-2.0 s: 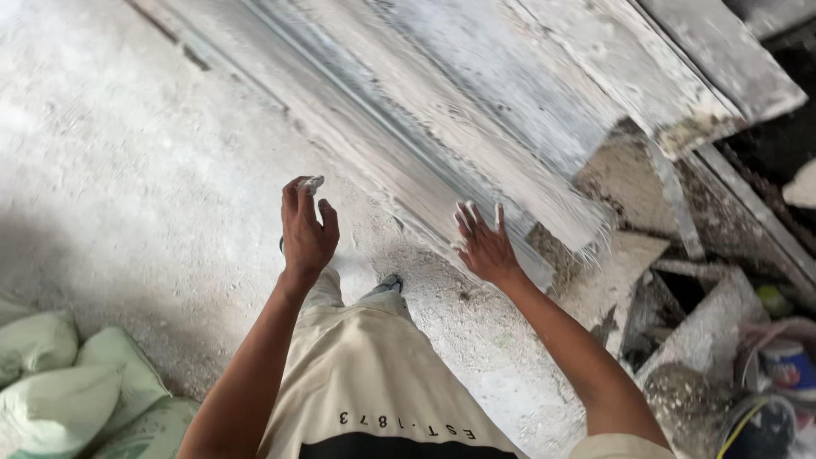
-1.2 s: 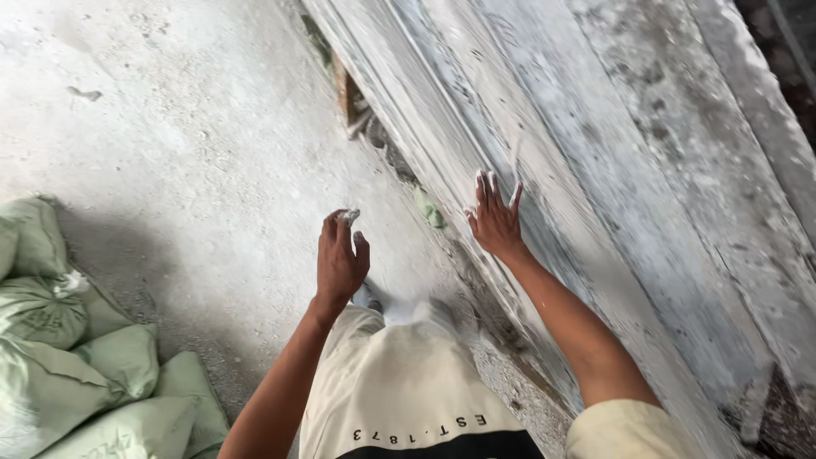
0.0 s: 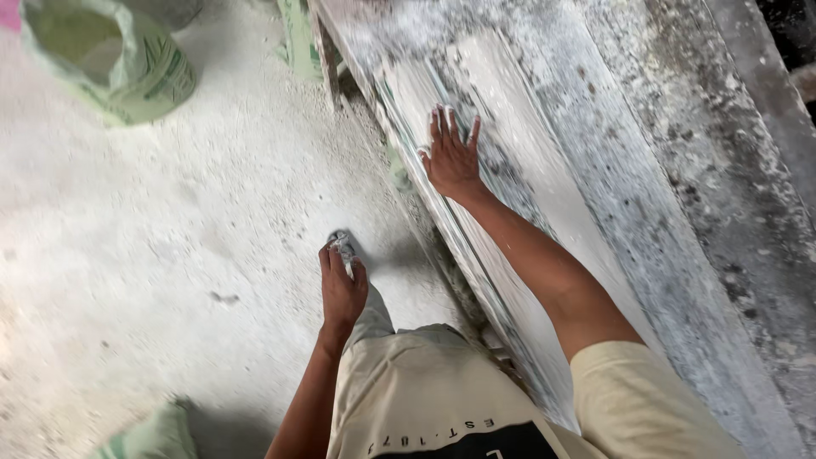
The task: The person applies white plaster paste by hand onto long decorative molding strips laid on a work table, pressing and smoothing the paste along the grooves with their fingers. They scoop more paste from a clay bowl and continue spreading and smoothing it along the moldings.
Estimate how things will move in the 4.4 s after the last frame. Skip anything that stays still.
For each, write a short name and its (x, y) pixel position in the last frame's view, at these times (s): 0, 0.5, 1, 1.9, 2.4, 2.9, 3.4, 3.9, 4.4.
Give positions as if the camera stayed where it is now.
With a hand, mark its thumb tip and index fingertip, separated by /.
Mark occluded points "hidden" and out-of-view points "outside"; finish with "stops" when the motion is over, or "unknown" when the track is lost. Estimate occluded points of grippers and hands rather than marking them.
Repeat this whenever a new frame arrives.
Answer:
left hand: (356, 258)/(342, 240) (292, 134)/(284, 108) (419, 78)/(423, 53) (436, 78)/(433, 81) (449, 81)/(478, 116) (545, 207)/(559, 213) (462, 78)/(467, 87) (493, 141)/(508, 162) (556, 238)/(580, 256)
right hand: (414, 146)/(431, 99) (419, 2)/outside (546, 35)/(528, 39) (435, 97)/(461, 86) (501, 219)/(535, 216) (516, 225)/(550, 228) (493, 164)/(521, 164) (518, 206)/(546, 215) (550, 264)/(584, 274)

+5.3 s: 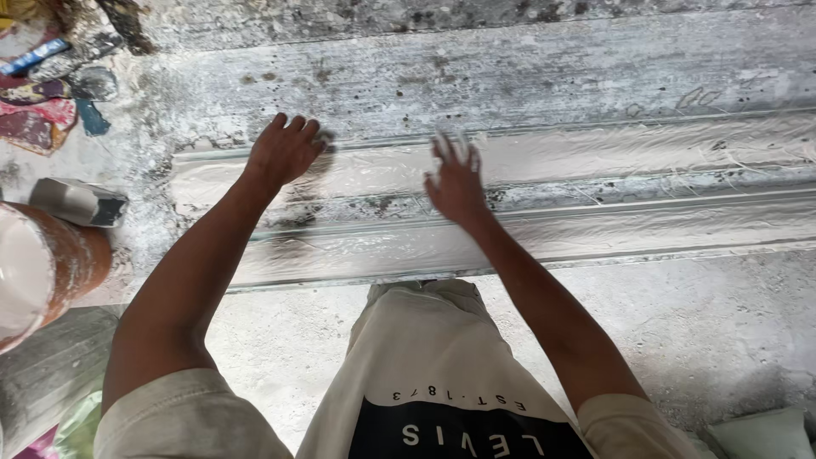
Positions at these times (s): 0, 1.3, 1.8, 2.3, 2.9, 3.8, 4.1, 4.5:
left hand: (315, 148)/(314, 146) (539, 145)/(561, 129) (687, 130)/(704, 107) outside outside outside outside outside
right hand: (425, 172)/(434, 136) (564, 166)/(590, 133) (693, 158)/(727, 125) outside outside outside outside outside

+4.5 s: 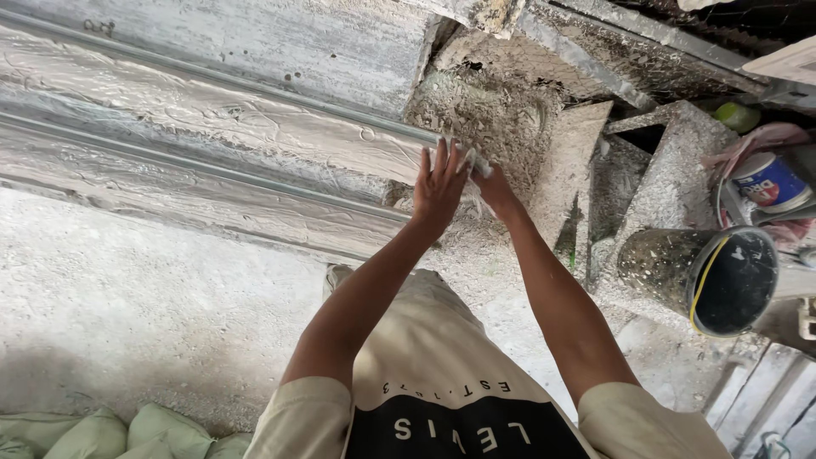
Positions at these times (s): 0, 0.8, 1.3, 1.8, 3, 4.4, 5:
left hand: (455, 187)/(469, 153) (422, 166)/(424, 158) (433, 191)/(422, 161) (425, 190)/(412, 166) (397, 196)/(380, 179) (227, 147)/(217, 137) (175, 132)/(163, 126)
right hand: (460, 159)/(455, 156) (434, 174)/(431, 148) (436, 167)/(429, 141) (441, 169)/(436, 139) (411, 184)/(397, 143) (190, 119)/(149, 75) (131, 105)/(76, 63)

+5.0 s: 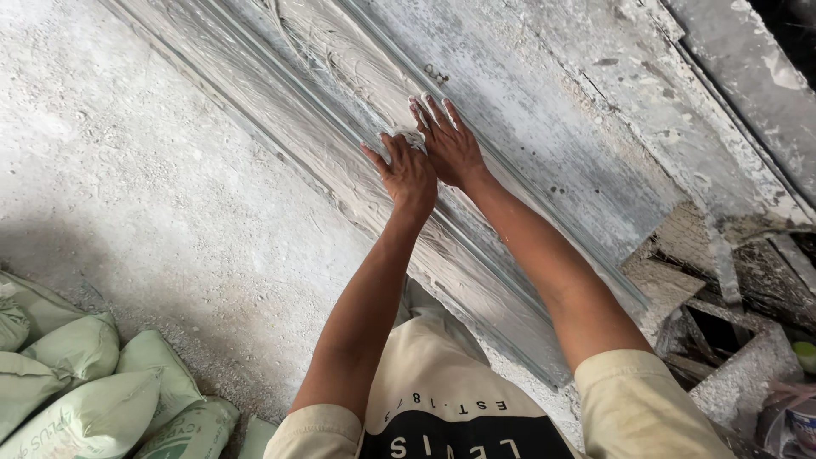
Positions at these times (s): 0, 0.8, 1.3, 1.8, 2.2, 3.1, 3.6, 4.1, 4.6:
left hand: (419, 168)/(407, 155) (283, 18)/(290, 19) (327, 83)/(337, 76) (294, 45)/(285, 35) outside outside outside outside outside
right hand: (416, 141)/(405, 95) (305, 34)/outside (379, 109)/(383, 65) (281, 7)/outside outside outside outside outside outside

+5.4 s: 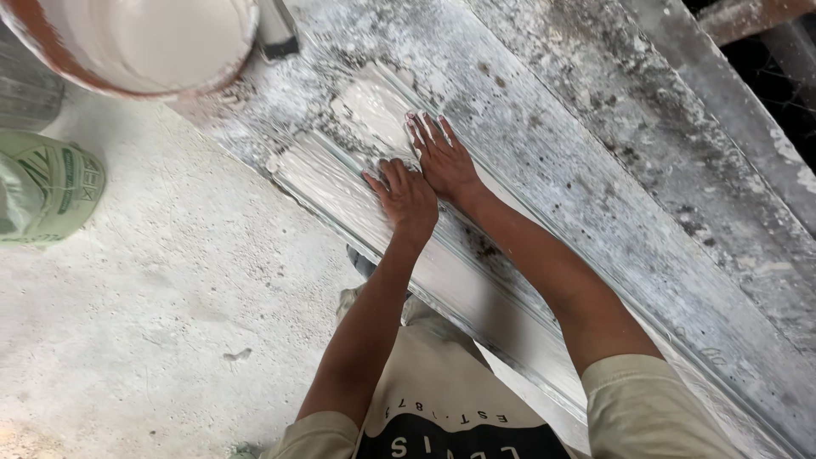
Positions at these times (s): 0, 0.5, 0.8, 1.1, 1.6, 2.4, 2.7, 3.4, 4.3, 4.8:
left hand: (420, 189)/(403, 177) (351, 128)/(340, 117) (350, 64)/(331, 56) (351, 69)/(326, 49) (444, 198)/(432, 178) (651, 405)/(651, 389) outside/(703, 455) outside outside outside
right hand: (412, 165)/(409, 120) (347, 99)/(336, 48) (346, 96)/(367, 58) (369, 126)/(395, 85) (477, 219)/(510, 191) (667, 378)/(692, 356) (725, 427)/(753, 408) outside outside outside

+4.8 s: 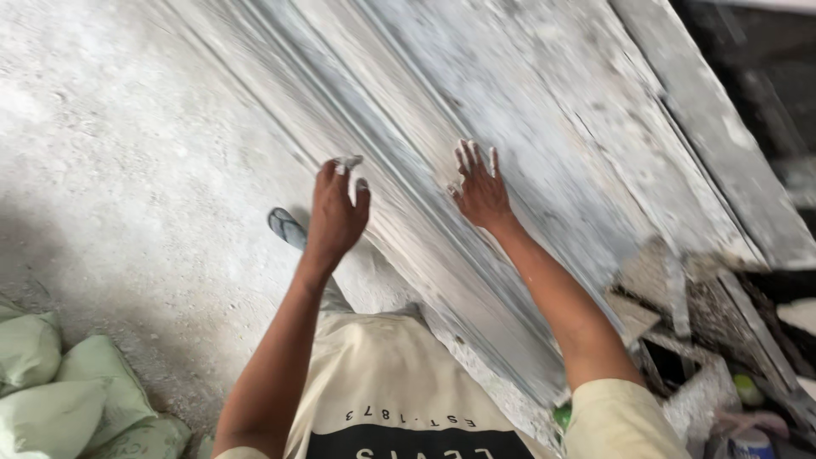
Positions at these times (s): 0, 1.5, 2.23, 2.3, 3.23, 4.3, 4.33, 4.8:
left hand: (361, 182)/(355, 157) outside outside outside outside outside outside outside
right hand: (446, 185)/(456, 147) outside outside outside outside unknown

